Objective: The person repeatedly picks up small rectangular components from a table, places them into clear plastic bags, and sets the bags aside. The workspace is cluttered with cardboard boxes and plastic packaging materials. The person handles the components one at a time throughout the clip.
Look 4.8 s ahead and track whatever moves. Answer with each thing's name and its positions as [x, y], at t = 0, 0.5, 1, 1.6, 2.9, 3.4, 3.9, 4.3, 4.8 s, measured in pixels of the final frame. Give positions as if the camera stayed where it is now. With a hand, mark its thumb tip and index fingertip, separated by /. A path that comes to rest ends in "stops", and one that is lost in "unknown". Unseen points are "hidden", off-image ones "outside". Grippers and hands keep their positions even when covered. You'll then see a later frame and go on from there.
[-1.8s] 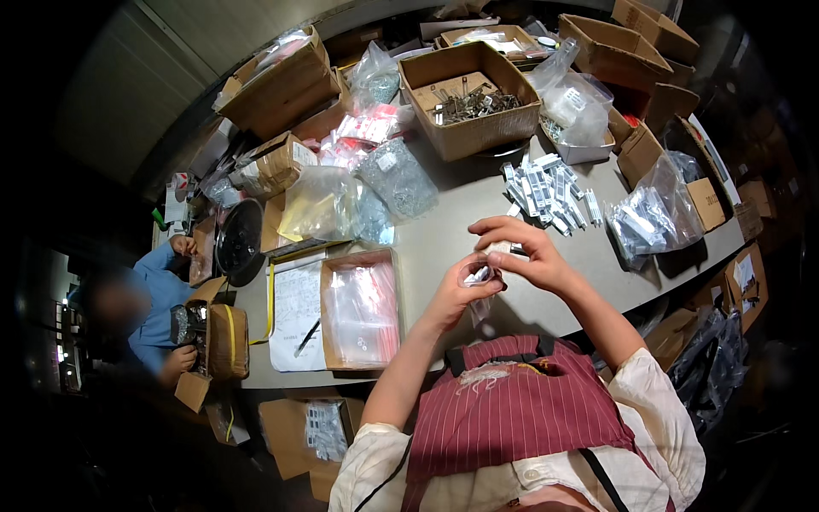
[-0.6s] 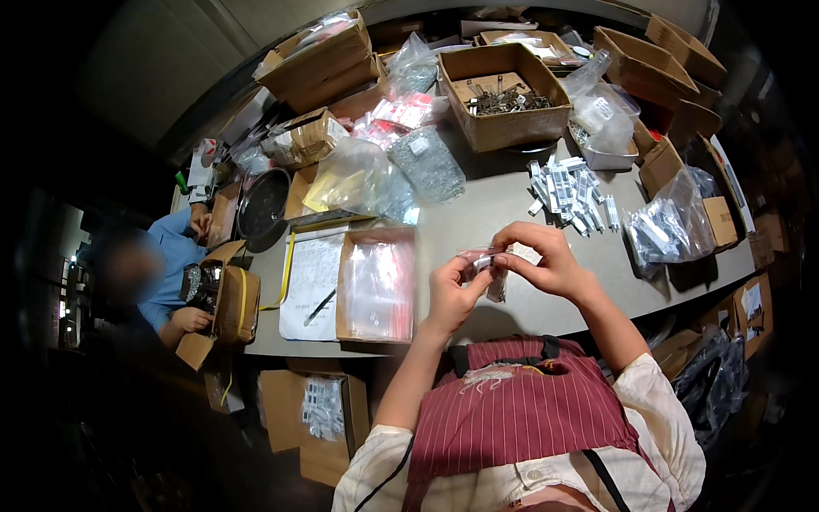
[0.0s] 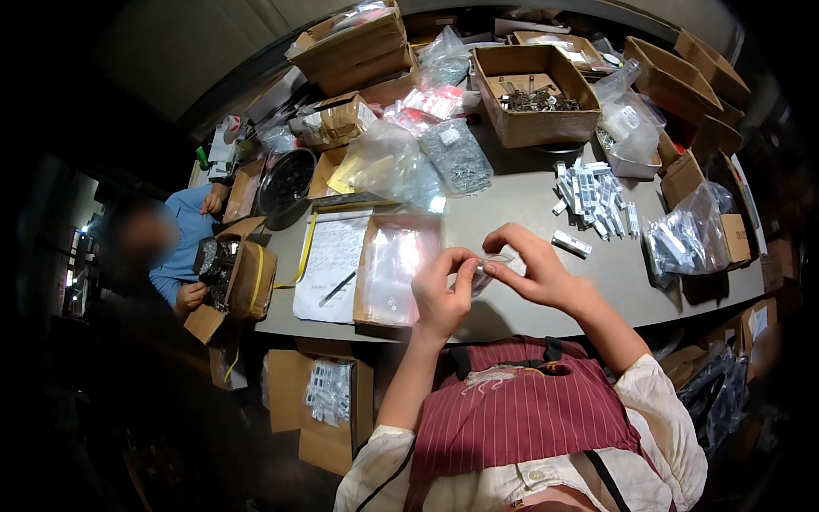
clear zip bag filled with components: [484, 273] [403, 323] [366, 352] hidden hidden hidden hidden hidden hidden
small clear zip bag: hidden hidden hidden hidden [525, 316] [531, 297] [480, 273] [483, 278] [480, 284]
pinch of small screws: hidden hidden hidden hidden hidden hidden hidden [479, 200] [514, 228]
left hand: [470, 260]/[468, 258] [388, 313]/[387, 311] [351, 345]/[349, 342] [294, 393]/[295, 388] [519, 277]/[514, 279] [532, 287]/[524, 273] [484, 276]/[480, 263] [494, 278]/[484, 268] [489, 284]/[480, 270]
right hand: [491, 265]/[493, 248] [417, 315]/[416, 302] [368, 342]/[365, 333] [409, 277]/[412, 265] [542, 308]/[541, 306] [561, 298]/[549, 276] [494, 229]/[486, 213] [479, 240]/[478, 209] [527, 246]/[519, 222]

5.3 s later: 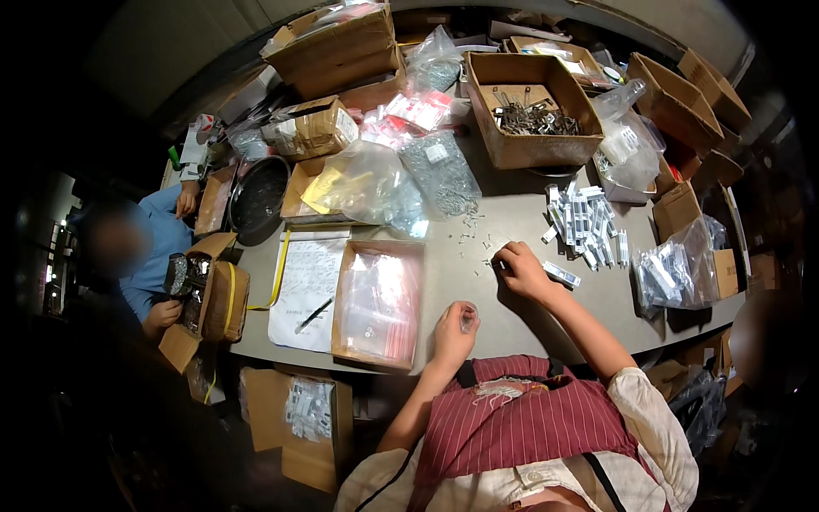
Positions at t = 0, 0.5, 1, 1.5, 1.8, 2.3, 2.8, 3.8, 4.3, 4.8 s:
small clear zip bag: [467, 320] [473, 315] [501, 299] [499, 299] [499, 307] [496, 303] [502, 298] [499, 300] [500, 303] [520, 328]
pair of white rectangular components: [561, 274] [561, 274] [561, 274] [561, 274] [561, 274] [552, 279] [531, 294] [523, 296] [522, 297] [531, 293]
pinch of small screws: [494, 264] [503, 276] [521, 283] [523, 294] [510, 299] hidden hidden hidden hidden hidden
left hand: [476, 320]/[470, 309] [483, 315]/[480, 307] [507, 303]/[507, 291] [510, 306]/[506, 293] [510, 310]/[505, 298] [508, 303]/[502, 292] [519, 300]/[513, 295] [518, 301]/[512, 290] [518, 300]/[511, 290] [524, 323]/[529, 308]
right hand: [507, 270]/[498, 261] [515, 288]/[510, 283] [528, 283]/[525, 282] [522, 295]/[531, 291] [525, 298]/[525, 292] [560, 285]/[567, 279] [530, 305]/[536, 299] [531, 303]/[531, 298] [533, 300]/[529, 292] [539, 295]/[530, 299]

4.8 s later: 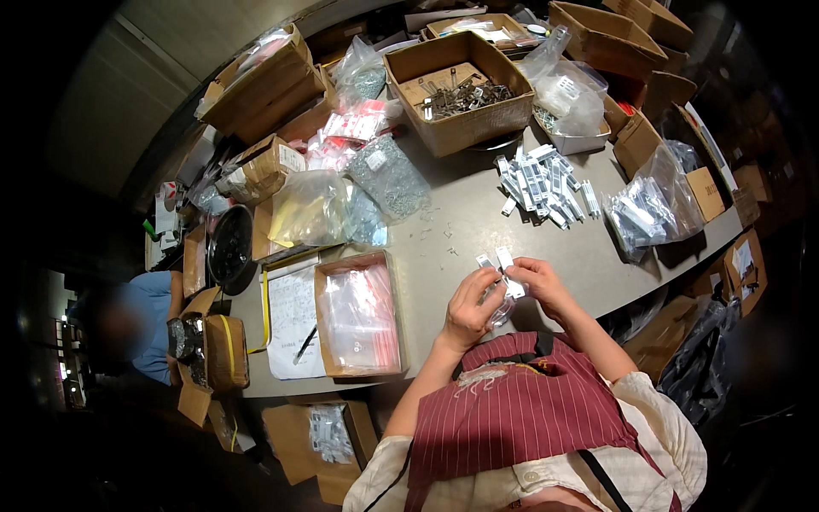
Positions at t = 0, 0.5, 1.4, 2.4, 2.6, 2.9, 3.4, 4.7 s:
small clear zip bag: [498, 307] [502, 322] [486, 299] [504, 277] [499, 286] [502, 300] [494, 308] [479, 280]
pair of white rectangular components: [500, 270] [503, 281] [505, 279] [510, 263] [497, 270] [499, 271] [495, 287] [479, 285]
left hand: [501, 301]/[502, 286] [506, 309]/[513, 296] [502, 297]/[499, 287] [516, 306]/[517, 289] [519, 302]/[520, 289] [518, 297]/[523, 292] [515, 301]/[519, 300] [463, 269]/[461, 266]
right hand: [510, 269]/[502, 276] [506, 285]/[496, 285] [506, 284]/[500, 280] [511, 261]/[505, 255] [500, 267]/[491, 264] [499, 269]/[492, 264] [492, 266]/[486, 256] [490, 274]/[491, 255]

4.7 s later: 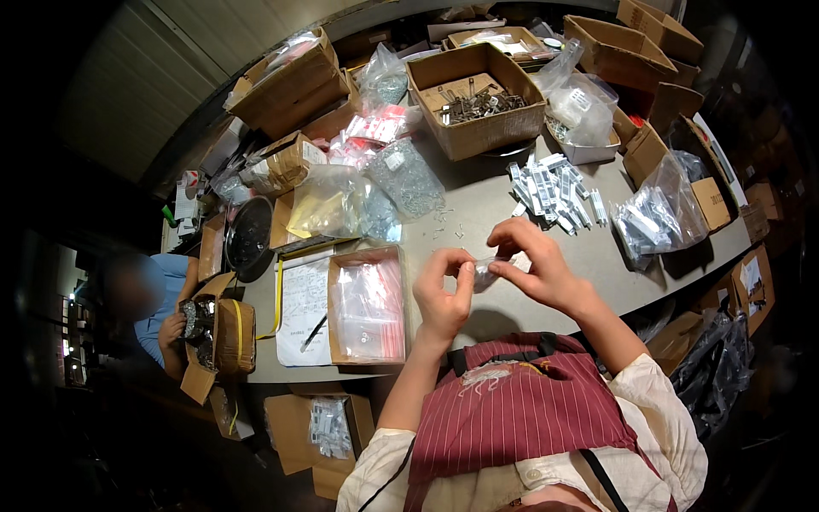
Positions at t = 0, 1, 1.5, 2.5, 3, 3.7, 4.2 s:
small clear zip bag: [484, 273] [438, 283] [361, 355] hidden hidden hidden hidden
pair of white rectangular components: [484, 276] [441, 290] [362, 355] hidden hidden hidden hidden
small clear zip bag: hidden hidden hidden [391, 294] [441, 314] [488, 306] [466, 301]
left hand: [469, 262]/[468, 259] [408, 277]/[422, 263] [330, 357]/[357, 330] [411, 320]/[376, 297] [405, 306]/[409, 292] [475, 299]/[474, 296] [473, 299]/[460, 297]
right hand: [494, 267]/[496, 249] [450, 263]/[457, 275] [404, 298]/[399, 286] [390, 289]/[383, 284] [464, 300]/[462, 295] [495, 304]/[486, 291] [498, 298]/[476, 285]

